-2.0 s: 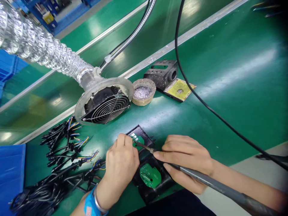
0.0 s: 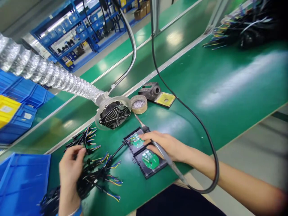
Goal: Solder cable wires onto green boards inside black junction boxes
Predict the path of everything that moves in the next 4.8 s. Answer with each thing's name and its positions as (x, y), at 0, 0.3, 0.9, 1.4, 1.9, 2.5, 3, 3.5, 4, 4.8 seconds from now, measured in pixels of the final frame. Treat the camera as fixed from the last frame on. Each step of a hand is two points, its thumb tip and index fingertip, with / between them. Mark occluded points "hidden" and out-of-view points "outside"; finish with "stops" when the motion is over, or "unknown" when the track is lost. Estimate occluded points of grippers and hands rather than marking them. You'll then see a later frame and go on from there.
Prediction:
grey soldering iron: (160, 149) (167, 151) (177, 167) (201, 154) (193, 153) (195, 157) (181, 158) (177, 161) (177, 162) (185, 162)
long black cable with coloured wire ends: hidden (108, 171) (111, 161) (115, 170) (114, 171) (114, 171) (114, 171) (115, 168) stops
left hand: (83, 147)/(82, 148) (118, 161)/(114, 163) (136, 147)/(134, 152) (140, 156)/(143, 156) (140, 157)/(143, 157) (141, 157)/(142, 157) (141, 156)/(143, 157) (142, 157)/(147, 158) (144, 158)/(145, 160) (145, 156)/(148, 156)
right hand: (149, 144)/(141, 139) (149, 149)/(145, 141) (155, 166)/(158, 163) (181, 153)/(167, 144) (174, 155)/(162, 154) (176, 159)/(164, 157) (165, 153)/(157, 147) (164, 153)/(155, 152) (165, 152)/(155, 151) (168, 153)/(159, 146)

